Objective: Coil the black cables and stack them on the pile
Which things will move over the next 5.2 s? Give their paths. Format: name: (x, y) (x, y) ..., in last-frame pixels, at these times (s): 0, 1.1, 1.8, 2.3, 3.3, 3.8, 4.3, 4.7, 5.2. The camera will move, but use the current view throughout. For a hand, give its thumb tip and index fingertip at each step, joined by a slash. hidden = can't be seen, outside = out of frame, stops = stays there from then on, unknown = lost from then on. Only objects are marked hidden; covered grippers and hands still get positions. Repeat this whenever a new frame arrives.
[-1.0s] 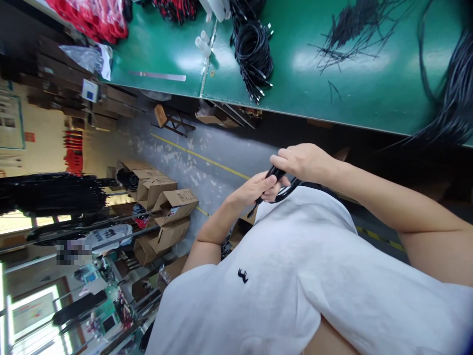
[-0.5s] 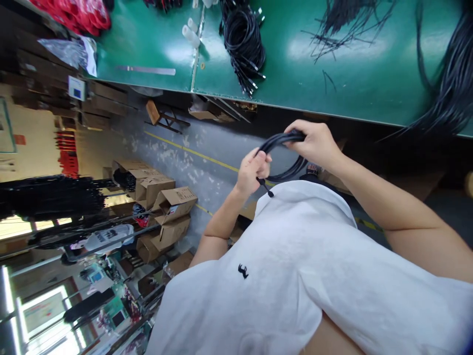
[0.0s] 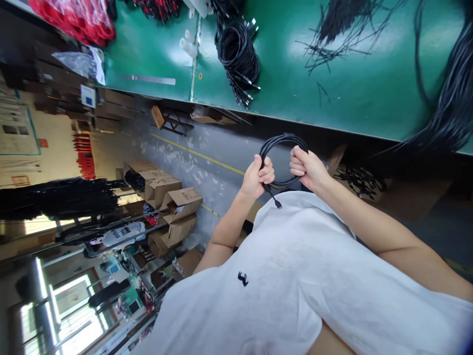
coiled black cable: (283, 161) (263, 147) (297, 121) (295, 96) (307, 76) (284, 92) (278, 122) (280, 129) (283, 115)
thin black twist tie: hidden hidden hidden (367, 63) (308, 88) (266, 106) hidden hidden hidden
left hand: (255, 149)/(265, 164) (257, 136)/(258, 153) (298, 115)/(296, 129) (286, 94)/(285, 115) unknown
right hand: (293, 145)/(293, 154) (265, 141)/(263, 137) (299, 116)/(283, 121) (377, 57)/(376, 59) (304, 95)/(304, 106) (284, 104)/(281, 113) (283, 110)/(282, 111) (287, 106)/(293, 113) (291, 87)/(295, 90)

